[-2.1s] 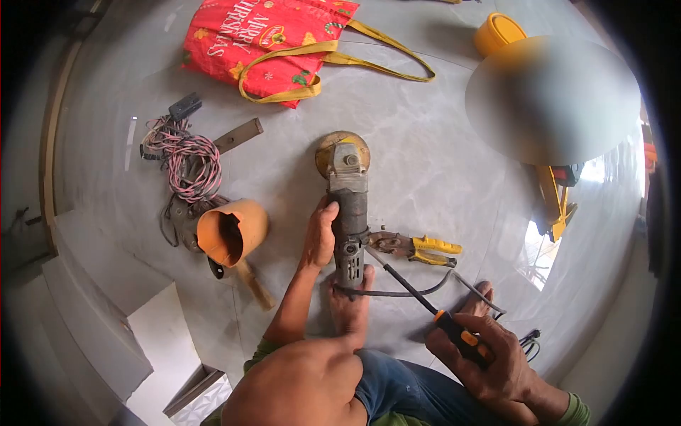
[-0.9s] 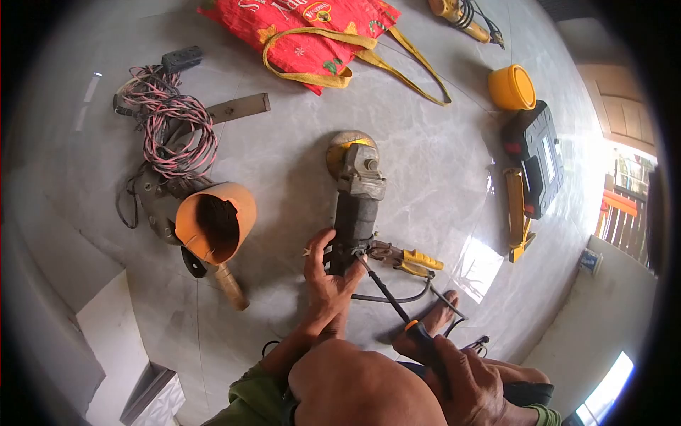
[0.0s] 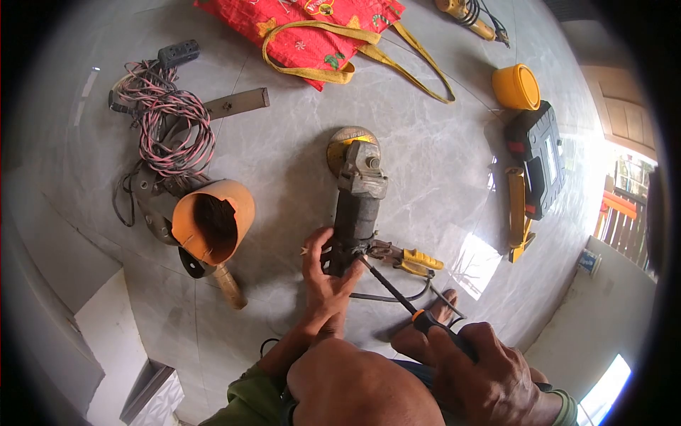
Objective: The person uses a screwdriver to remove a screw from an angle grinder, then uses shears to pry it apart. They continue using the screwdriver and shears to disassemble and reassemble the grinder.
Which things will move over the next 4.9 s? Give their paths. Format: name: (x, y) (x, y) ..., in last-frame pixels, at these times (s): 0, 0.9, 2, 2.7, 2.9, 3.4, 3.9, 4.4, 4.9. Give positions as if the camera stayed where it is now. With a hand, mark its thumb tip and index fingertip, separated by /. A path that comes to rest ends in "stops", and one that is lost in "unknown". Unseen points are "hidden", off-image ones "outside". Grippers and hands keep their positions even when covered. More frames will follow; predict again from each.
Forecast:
black and orange screwdriver: (412, 310) (417, 305) (419, 299) (462, 261) (472, 205) (438, 205) stops
left hand: (358, 257)/(329, 227) (353, 258)/(331, 221) (352, 256)/(330, 224) (352, 254)/(334, 225) (348, 251)/(333, 226) (352, 253)/(334, 229) (351, 247)/(335, 231) (345, 257)/(333, 227) (353, 266)/(341, 222)
right hand: (437, 374)/(423, 340) (441, 362)/(440, 324) (453, 357)/(448, 338) (495, 309)/(498, 291) (473, 247)/(486, 241) (436, 238)/(445, 228) (361, 267)/(364, 252) (363, 265)/(361, 252) (363, 260)/(364, 252)

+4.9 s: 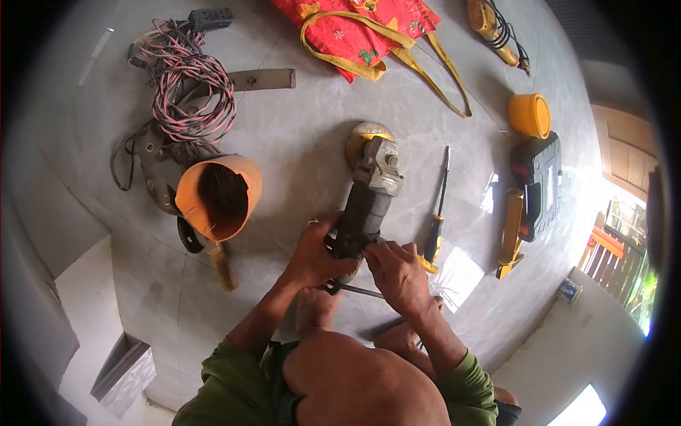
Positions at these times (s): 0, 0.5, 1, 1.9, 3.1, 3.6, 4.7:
right hand: (368, 255)/(369, 247) (373, 257)/(376, 250) (373, 248)/(369, 258) (381, 259)/(376, 248) (378, 259)/(377, 248) (384, 260)/(376, 250) (373, 247)/(375, 253)

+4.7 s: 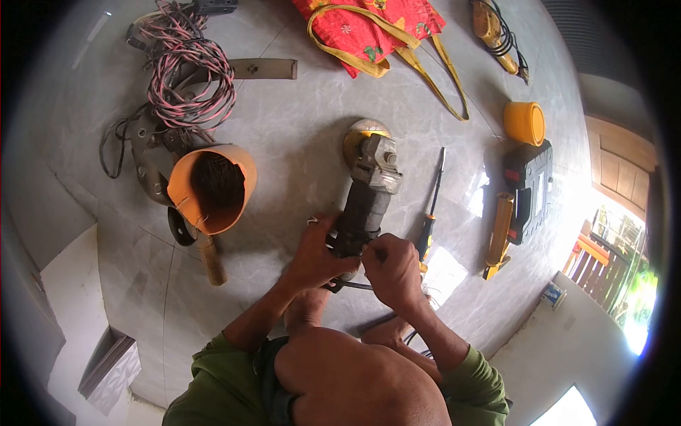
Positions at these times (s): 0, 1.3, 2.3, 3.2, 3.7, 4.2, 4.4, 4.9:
black and orange screwdriver: (432, 211) (458, 292) (426, 309) (425, 299) (424, 303) (422, 303) (419, 305) (419, 299)
left hand: (358, 257)/(347, 215) (375, 245)/(342, 204) (377, 246)/(339, 206) stops
right hand: (368, 244)/(369, 250) (487, 330)/(496, 319) (450, 351)/(448, 341) (450, 340)/(464, 319) (455, 353)/(455, 322) (444, 354)/(452, 325) (432, 379)/(431, 332) (444, 344)/(456, 322)

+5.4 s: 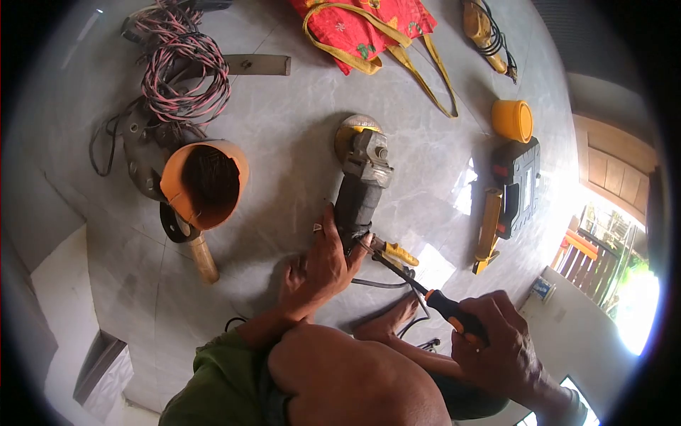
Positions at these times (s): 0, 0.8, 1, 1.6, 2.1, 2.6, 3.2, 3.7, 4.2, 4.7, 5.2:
black and orange screwdriver: (425, 292) (426, 295) (422, 300) (424, 313) (413, 312) (415, 309) (416, 302) (419, 295) (416, 301) (411, 306) (412, 293)
left hand: (369, 239)/(328, 201) (369, 239)/(327, 201) (368, 239)/(327, 201) (364, 248)/(328, 201) (358, 249)/(327, 203) (359, 248)/(329, 205) (359, 242)/(331, 205) stops
right hand: (462, 335)/(466, 307) (458, 336)/(452, 305) (448, 347)/(446, 314) (420, 363)/(437, 331) (359, 362)/(368, 334) (423, 353)/(439, 322) (412, 353)/(429, 319) (438, 339)/(444, 313) (439, 339)/(438, 319) (424, 367)/(421, 327) (404, 351)/(406, 307)

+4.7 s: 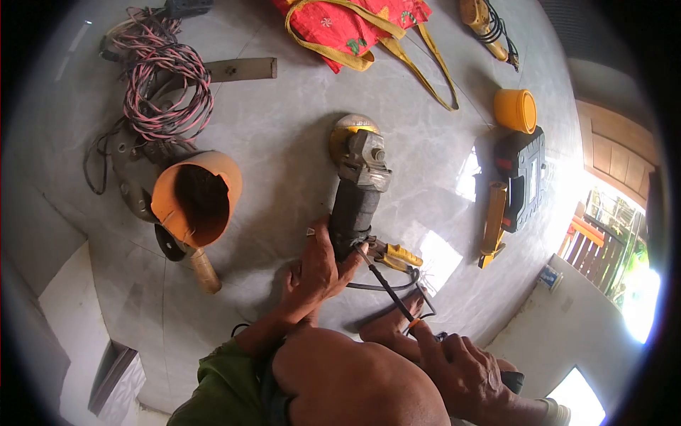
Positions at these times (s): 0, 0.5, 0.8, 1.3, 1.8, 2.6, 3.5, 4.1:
black and orange screwdriver: (411, 317) (409, 311) (412, 305) (402, 303) (415, 292) (452, 185) (445, 182) (445, 182)
left hand: (362, 246)/(330, 210) (362, 247)/(328, 210) (363, 249)/(327, 211) (361, 247)/(328, 211) (364, 251)/(327, 211) (363, 264)/(335, 203) (354, 250)/(354, 224) (345, 251)/(349, 236)
right hand: (425, 375)/(422, 335) (402, 363)/(404, 320) (444, 353)/(452, 312) (415, 355)/(415, 323) (449, 334)/(429, 311) (447, 218)/(459, 196) (360, 246)/(371, 235) (353, 254)/(363, 243)

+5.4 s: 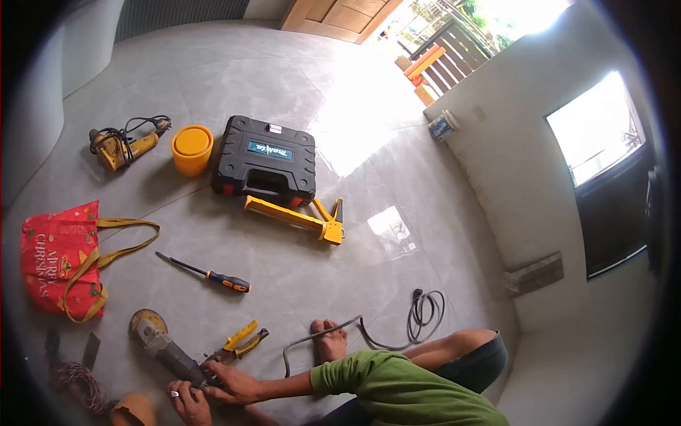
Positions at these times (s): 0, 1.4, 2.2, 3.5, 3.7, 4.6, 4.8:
grey angle grinder with yellow disc: (172, 357) (163, 356) (152, 354) (153, 358) (147, 361) (149, 371) (150, 371)
left hand: (190, 390)/(185, 382) (184, 384)/(172, 373) (167, 381)/(160, 381) (176, 366)/(161, 362) (172, 370)/(156, 366) (168, 390)/(165, 392) (172, 392)/(168, 394)
right hand: (209, 388)/(203, 363) (196, 399)/(198, 368) (187, 395)/(187, 358) (196, 392)/(196, 368) (190, 396)/(194, 370) (192, 398)/(184, 370) (192, 397)/(186, 373)

